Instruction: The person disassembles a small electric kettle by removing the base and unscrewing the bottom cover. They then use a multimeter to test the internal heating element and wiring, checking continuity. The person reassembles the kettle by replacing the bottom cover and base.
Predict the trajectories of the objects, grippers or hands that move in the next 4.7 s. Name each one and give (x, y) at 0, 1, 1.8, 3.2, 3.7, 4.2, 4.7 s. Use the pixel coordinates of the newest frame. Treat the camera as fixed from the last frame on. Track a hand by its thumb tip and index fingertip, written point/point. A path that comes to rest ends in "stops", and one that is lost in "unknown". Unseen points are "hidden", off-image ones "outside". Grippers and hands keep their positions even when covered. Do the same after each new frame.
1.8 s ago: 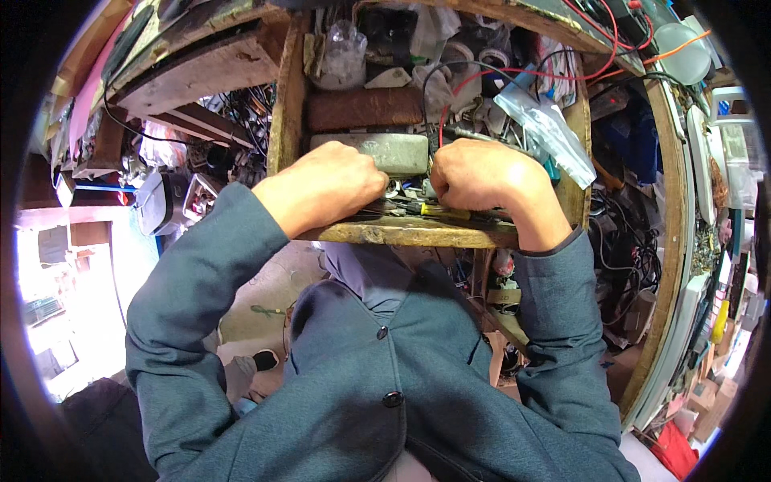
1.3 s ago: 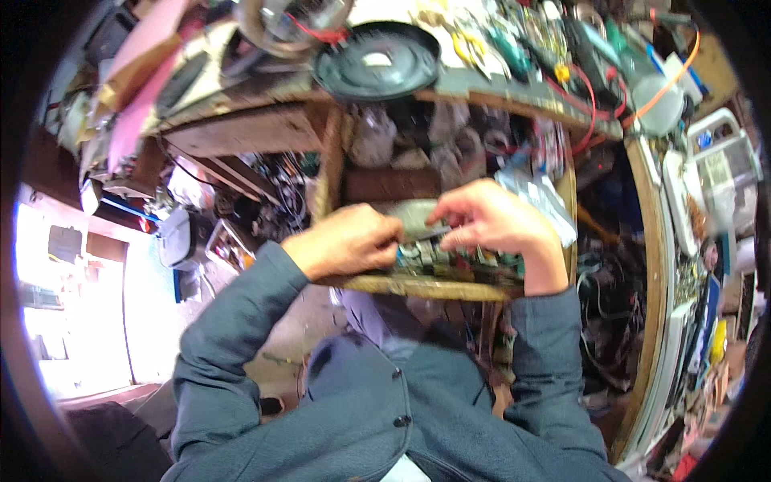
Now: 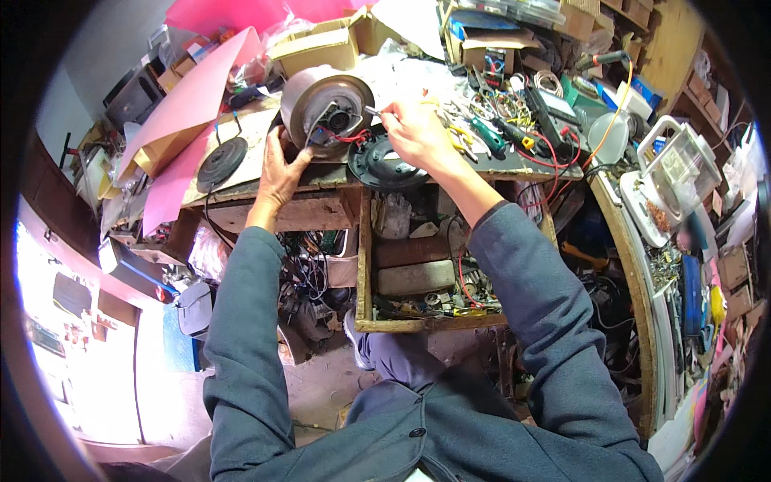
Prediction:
small metal socket wrench: (373, 111) hidden (363, 106) (361, 96) stops
left hand: (309, 150)/(285, 127) (311, 148)/(287, 126) (327, 145)/(284, 126) (324, 152)/(293, 129) stops
right hand: (380, 116)/(383, 117) (358, 120)/(359, 125) (379, 121)/(386, 121) (379, 108)/(386, 103) stops

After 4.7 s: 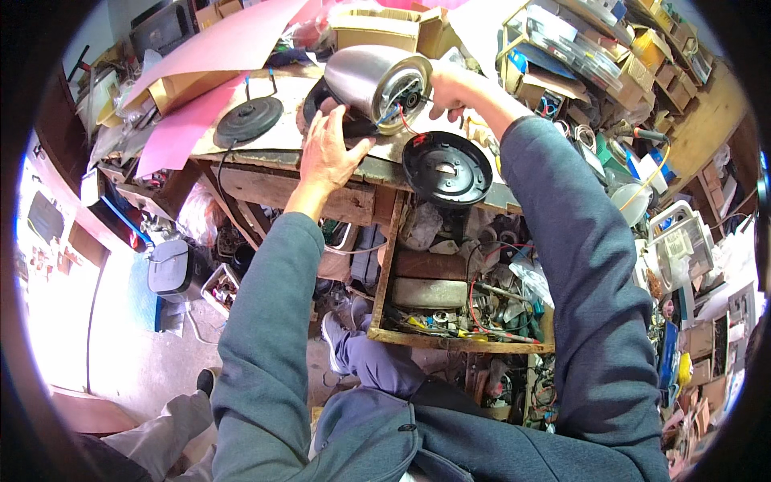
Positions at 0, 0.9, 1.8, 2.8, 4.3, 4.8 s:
small metal socket wrench: (425, 98) (422, 91) hidden (440, 84) (417, 87) hidden
right hand: (437, 116)/(446, 112) (429, 108)/(431, 108) (461, 108)/(462, 107) (448, 84)/(445, 82) (429, 88)/(430, 85) (435, 88)/(440, 89)

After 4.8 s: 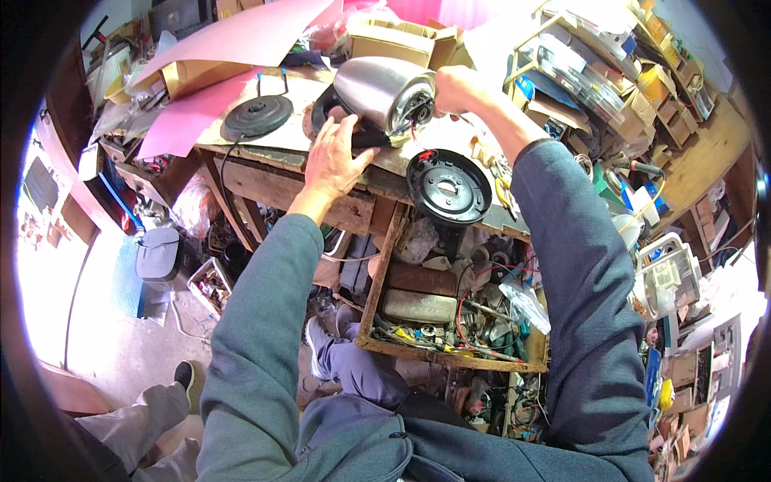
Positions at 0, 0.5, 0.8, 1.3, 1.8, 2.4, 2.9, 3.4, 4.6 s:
right hand: (443, 106)/(448, 108) (445, 113)/(448, 114) (449, 110)/(454, 115) (447, 107)/(452, 117) (446, 118)/(450, 121) (446, 114)/(455, 112) (439, 105)/(436, 99) (453, 115)/(445, 99) (418, 132)/(417, 132)

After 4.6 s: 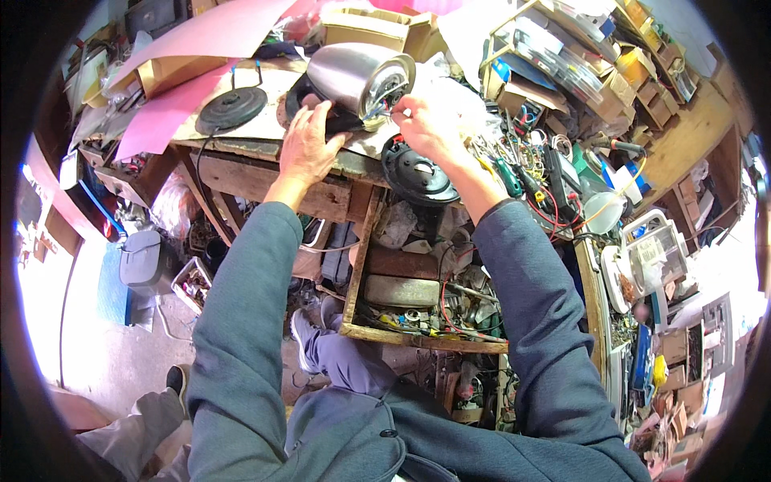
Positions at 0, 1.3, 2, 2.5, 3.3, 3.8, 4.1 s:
black kettle thermostat coupler with metal plate: (392, 94) (392, 94) (412, 94) (425, 90) (444, 92) (452, 188) (405, 233)
left hand: (344, 135)/(329, 102) (345, 136)/(331, 102) (343, 133)/(329, 101) (347, 134)/(333, 102) (347, 136)/(332, 103) (342, 134)/(328, 109) (350, 225)/(346, 200)
right hand: (396, 116)/(394, 116) (436, 117)/(444, 110) (400, 102)/(420, 91) (434, 100)/(436, 83) (460, 102)/(439, 97) (455, 176)/(424, 177) (425, 208)/(399, 209)

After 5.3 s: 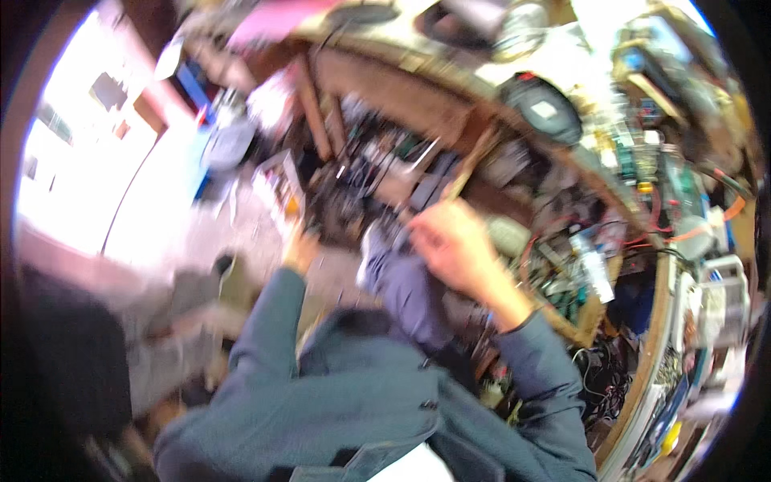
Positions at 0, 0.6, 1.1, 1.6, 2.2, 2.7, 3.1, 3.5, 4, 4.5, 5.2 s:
black kettle thermostat coupler: hidden hidden hidden hidden hidden outside outside (362, 4) stops
left hand: (292, 226)/(302, 221) (381, 100)/(380, 89) (427, 20)/(412, 7) (428, 38)/(416, 15) (430, 37)/(418, 14) (432, 36)/(418, 13) stops
right hand: (413, 234)/(412, 226) (416, 252)/(411, 239) (497, 85)/(494, 79) outside outside outside outside outside (360, 7)/outside (367, 10)/(353, 5) (367, 10)/(355, 3)

